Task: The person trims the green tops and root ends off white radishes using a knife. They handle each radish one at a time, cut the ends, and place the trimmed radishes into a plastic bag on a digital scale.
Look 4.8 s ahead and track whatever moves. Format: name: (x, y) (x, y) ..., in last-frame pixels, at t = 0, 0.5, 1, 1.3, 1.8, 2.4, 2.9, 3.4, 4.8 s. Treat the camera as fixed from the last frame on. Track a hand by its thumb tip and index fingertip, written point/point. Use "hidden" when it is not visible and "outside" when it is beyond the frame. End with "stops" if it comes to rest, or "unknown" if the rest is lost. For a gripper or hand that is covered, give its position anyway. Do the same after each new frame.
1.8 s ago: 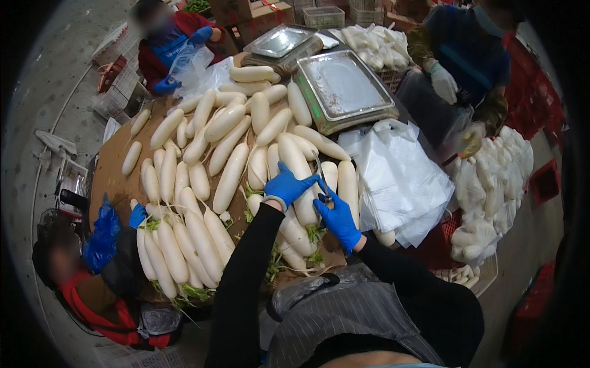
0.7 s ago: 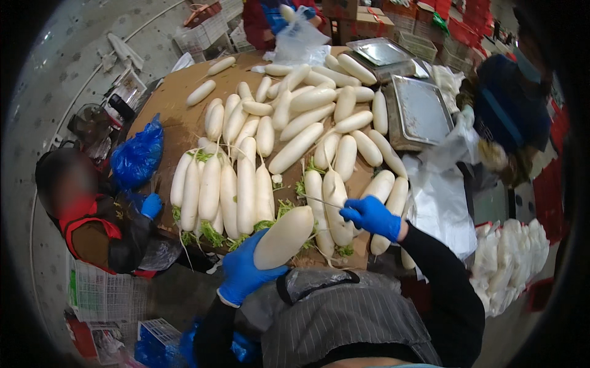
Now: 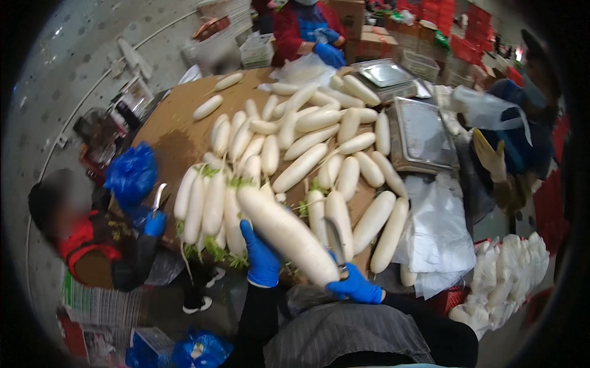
curved knife: (336, 247) (314, 253) (295, 259) (326, 241) (303, 227) (325, 233) (345, 240) (341, 250) (350, 222)
large white radish: (288, 236) (275, 251) (253, 253) (244, 263) (290, 266) (269, 256) (286, 245) (299, 254) hidden
white radish: (250, 175) (250, 175) (250, 175) (250, 175) (250, 175) (250, 175) (250, 175) (250, 175) (246, 206)
left hand: (246, 223)/(257, 210) (237, 228)/(255, 218) (236, 232)/(243, 219) (242, 237)/(245, 223) (300, 265)/(289, 237) (262, 240)/(263, 225) (221, 211)/(234, 190) (236, 215)/(237, 205) (257, 209)/(240, 194)
right hand: (320, 286)/(316, 262) (303, 288)/(303, 255) (299, 283)/(291, 277) (327, 261)/(315, 267) (325, 236)/(329, 227) (336, 257)/(332, 250) (348, 283)/(331, 261) (343, 288)/(330, 275) (338, 248)/(332, 240)

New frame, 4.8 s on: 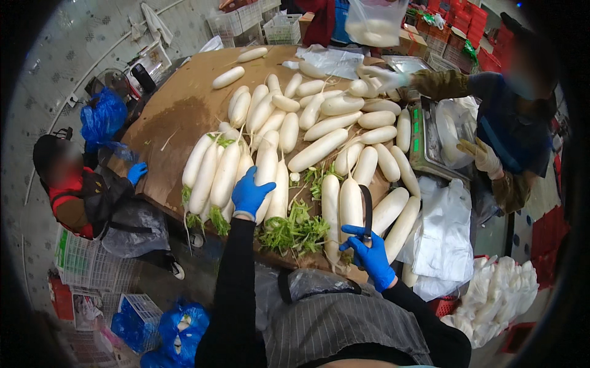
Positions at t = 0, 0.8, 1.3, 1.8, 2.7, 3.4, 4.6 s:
curved knife: (367, 213) (294, 198) (321, 197) (315, 244) (317, 239) (346, 226) (361, 211)
white radish: (265, 179) (291, 220) (282, 216) (284, 236) (283, 240) (305, 236) (362, 128)
left hand: (273, 185)/(258, 166) (301, 239)/(282, 210) (289, 231)/(296, 199) (272, 205)/(287, 198) (280, 221)/(275, 205) (247, 183)/(252, 174) (219, 174)/(197, 164)
right hand: (352, 238)/(346, 229) (312, 213)/(322, 207) (330, 219)/(322, 232) (314, 273)/(311, 252) (315, 269)/(313, 243) (348, 259)/(329, 254) (343, 235)/(337, 229)

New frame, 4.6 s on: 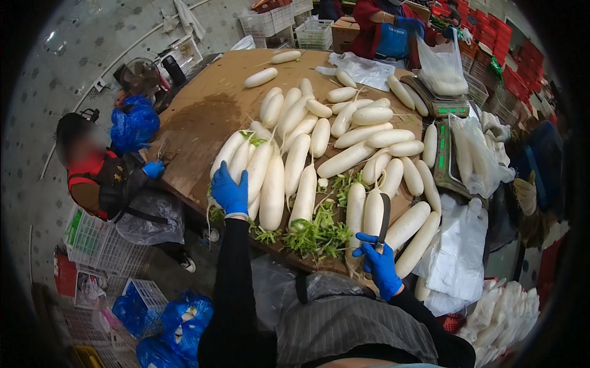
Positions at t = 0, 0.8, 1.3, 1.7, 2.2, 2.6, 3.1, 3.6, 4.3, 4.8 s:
curved knife: (383, 221) (378, 228) (336, 198) (331, 247) (317, 223) (334, 249) (374, 204) (365, 214) (352, 227) (363, 248)
white radish: (237, 167) (237, 169) (298, 203) (299, 240) (309, 238) (300, 232) (289, 206) (291, 215) (306, 232) (332, 225)
left hand: (246, 172)/(226, 160) (249, 176)/(233, 159) (304, 221)/(325, 210) (276, 207)/(296, 197) (318, 245)/(304, 222) (268, 202)/(283, 192) (313, 213)/(307, 193) (285, 205)/(296, 196) (260, 196)/(274, 177) (312, 203)/(295, 173)
right hand: (365, 243)/(358, 236) (357, 250)/(353, 241) (331, 234)/(320, 222) (330, 270)/(324, 251) (332, 235)/(344, 227) (331, 271)/(333, 241) (374, 218)/(355, 230) (335, 235)/(332, 231) (340, 262)/(332, 250) (338, 274)/(347, 239)

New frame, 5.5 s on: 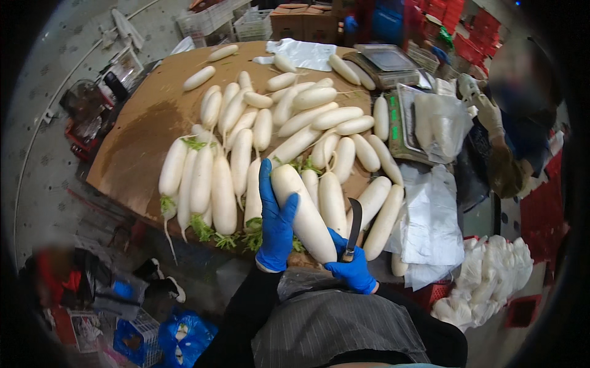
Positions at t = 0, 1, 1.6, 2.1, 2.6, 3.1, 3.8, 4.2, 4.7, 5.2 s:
curved knife: (354, 230) (361, 243) (442, 249) (373, 233) (275, 203) (340, 217) (335, 220) (338, 195) (269, 198) (307, 197)
white radish: (304, 214) (327, 207) (444, 228) hidden hidden hidden hidden hidden hidden hidden
white radish: (201, 179) (201, 179) (201, 179) (201, 179) (201, 179) (201, 179) (199, 177) (233, 207) (272, 225) (273, 216)
left hand: (294, 194)/(268, 164) (322, 195)/(299, 161) (297, 190)/(291, 165) (238, 179)/(229, 165) (237, 201)/(230, 189) (196, 172)/(176, 160) (206, 179)/(188, 165) (224, 204)/(239, 188) (283, 240)/(260, 204) (274, 228)/(287, 200)
right hand: (322, 265)/(327, 233) (329, 262)/(342, 230) (422, 251)/(414, 246) (475, 257)/(476, 247) (275, 230)/(261, 227) (329, 241)/(320, 232) (324, 246)/(316, 236) (337, 214)/(323, 212) (291, 215)/(302, 207) (304, 229)/(296, 227)

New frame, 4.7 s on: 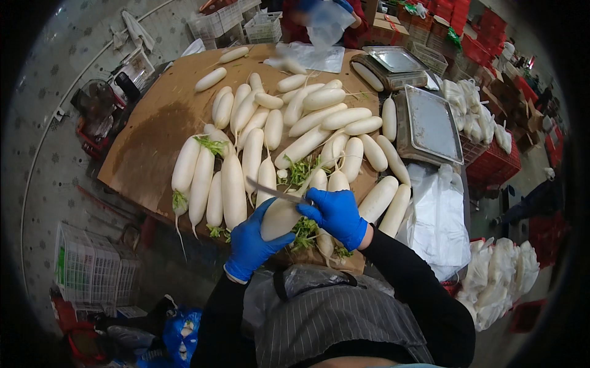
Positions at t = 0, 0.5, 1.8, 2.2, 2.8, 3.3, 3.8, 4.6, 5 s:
curved knife: (279, 194) (316, 195) (303, 221) (320, 215) (348, 180) (386, 100) (345, 179) (274, 189) (318, 184)
white radish: (281, 218) (283, 210) (260, 237) (285, 227) (318, 179) (366, 92) (351, 80) stops
white radish: (233, 190) (233, 190) (233, 190) (233, 190) (233, 190) (233, 190) (232, 191) (270, 233) (276, 223)
left hand: (292, 235)/(270, 200) (284, 224)/(297, 196) (258, 215)/(255, 203) (240, 187)/(256, 170) (227, 192)/(231, 179) (235, 207)/(225, 198) (242, 198)/(229, 190) (282, 250)/(264, 214) (270, 235)/(270, 200)
right hand: (300, 211)/(311, 204) (313, 225)/(305, 224) (309, 246)/(304, 230) (329, 249)/(321, 254) (349, 202)/(337, 210) (363, 97)/(359, 99) (331, 206)/(324, 199) (299, 201)/(312, 196) (327, 206)/(322, 223)

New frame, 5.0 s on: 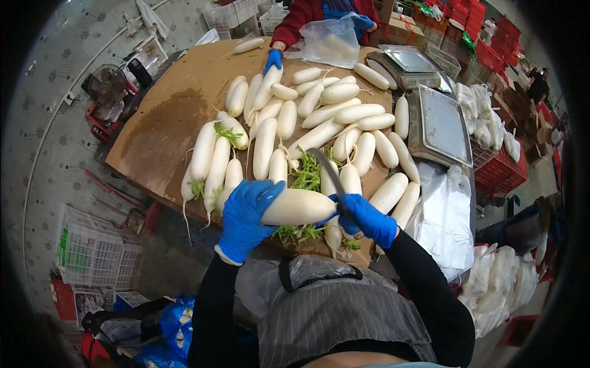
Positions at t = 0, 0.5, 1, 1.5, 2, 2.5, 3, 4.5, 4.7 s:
curved knife: (331, 175) (334, 216) (294, 197) (329, 211) (347, 207) (362, 198) (396, 77) (353, 156) (340, 175)
white radish: (290, 207) (286, 207) (285, 231) (268, 222) (303, 214) (325, 193) (366, 83) (360, 82) (360, 82)
white radish: (277, 168) (277, 168) (277, 168) (277, 168) (277, 168) (277, 168) (277, 168) (294, 180) (287, 173)
left hand: (279, 223)/(283, 187) (243, 181)/(270, 170) (303, 225)/(285, 195) (272, 207)/(258, 187) (239, 170)/(255, 154) (240, 179)/(249, 167) (241, 198)/(246, 190) (309, 190)/(297, 161) (324, 202)/(327, 179)
right hand: (339, 197)/(332, 215) (319, 258)/(317, 232) (315, 209)/(324, 201) (331, 236)/(329, 222) (365, 237)/(338, 246) (371, 225)/(342, 234) (373, 92)/(367, 88) (358, 178)/(350, 187) (335, 207)/(326, 210)

